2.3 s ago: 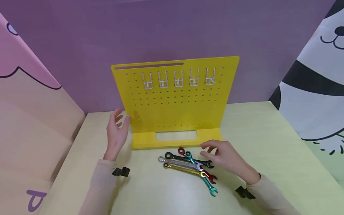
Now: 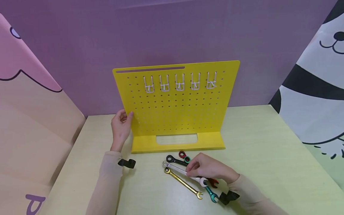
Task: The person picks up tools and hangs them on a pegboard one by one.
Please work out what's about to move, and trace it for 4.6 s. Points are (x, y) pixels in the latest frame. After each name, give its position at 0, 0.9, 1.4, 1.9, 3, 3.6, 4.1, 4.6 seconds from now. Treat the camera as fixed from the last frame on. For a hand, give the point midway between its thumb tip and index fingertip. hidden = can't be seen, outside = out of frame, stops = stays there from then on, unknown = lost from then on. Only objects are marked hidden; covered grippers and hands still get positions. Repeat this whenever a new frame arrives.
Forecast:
silver wrench: (184, 173) (180, 144) (178, 136) (177, 133) (167, 124) (162, 120) (159, 117) (154, 115)
right hand: (192, 172) (187, 149) (186, 141) (184, 139) (175, 129) (170, 125) (167, 122) (162, 120)

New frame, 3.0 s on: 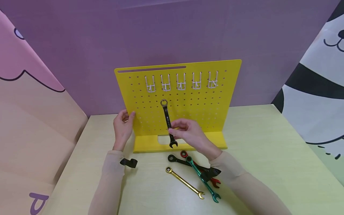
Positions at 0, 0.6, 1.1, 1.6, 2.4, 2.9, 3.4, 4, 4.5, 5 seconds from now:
silver wrench: (169, 124) (163, 119) (161, 116) (156, 114) (153, 110) (153, 109) (153, 108) (155, 106) (154, 104) (154, 104)
right hand: (176, 129) (171, 124) (169, 122) (164, 119) (161, 114) (161, 113) stops

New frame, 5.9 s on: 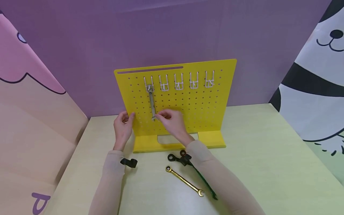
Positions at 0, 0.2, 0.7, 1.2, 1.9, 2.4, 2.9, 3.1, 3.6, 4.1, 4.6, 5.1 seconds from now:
green wrench: (202, 177) (202, 177) (202, 177) (202, 177) (201, 176) (200, 177) (201, 179) (200, 179) (198, 173) (198, 160) (196, 150) (187, 136)
right hand: (163, 116) (166, 119) (177, 138) (193, 159) (202, 172) (201, 173) (202, 174) (202, 175) (200, 170) (200, 157) (198, 146) (191, 134)

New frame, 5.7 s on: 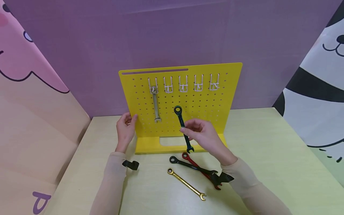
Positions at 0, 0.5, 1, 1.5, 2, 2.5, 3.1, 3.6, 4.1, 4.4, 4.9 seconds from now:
green wrench: (184, 130) (183, 127) (181, 125) (178, 122) (176, 121) (175, 117) (172, 113) (171, 112) (171, 110) (171, 110) (171, 107)
right hand: (188, 129) (187, 127) (185, 124) (182, 121) (181, 119) (179, 116) (176, 112) (175, 110) (176, 108) (176, 107) (175, 105)

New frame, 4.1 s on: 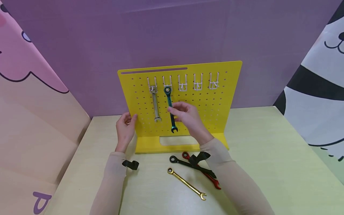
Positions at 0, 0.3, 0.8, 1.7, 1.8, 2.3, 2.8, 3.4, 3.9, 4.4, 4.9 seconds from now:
green wrench: (171, 110) (171, 109) (170, 106) (170, 104) stops
right hand: (176, 108) (175, 106) (175, 104) (176, 106) (176, 107) (175, 108) (176, 109) (177, 111) (180, 117) (184, 125) (188, 140)

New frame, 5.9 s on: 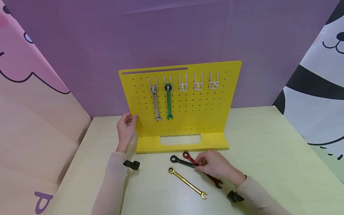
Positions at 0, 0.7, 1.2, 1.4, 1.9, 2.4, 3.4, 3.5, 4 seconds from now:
black wrench: (195, 166) (196, 166) (198, 165) (198, 164) (196, 161) (194, 151) (193, 134) (193, 133) (193, 126)
right hand: (200, 165) (201, 164) (203, 166) (203, 166) (202, 160) (201, 151) (201, 135) (201, 134) (200, 128)

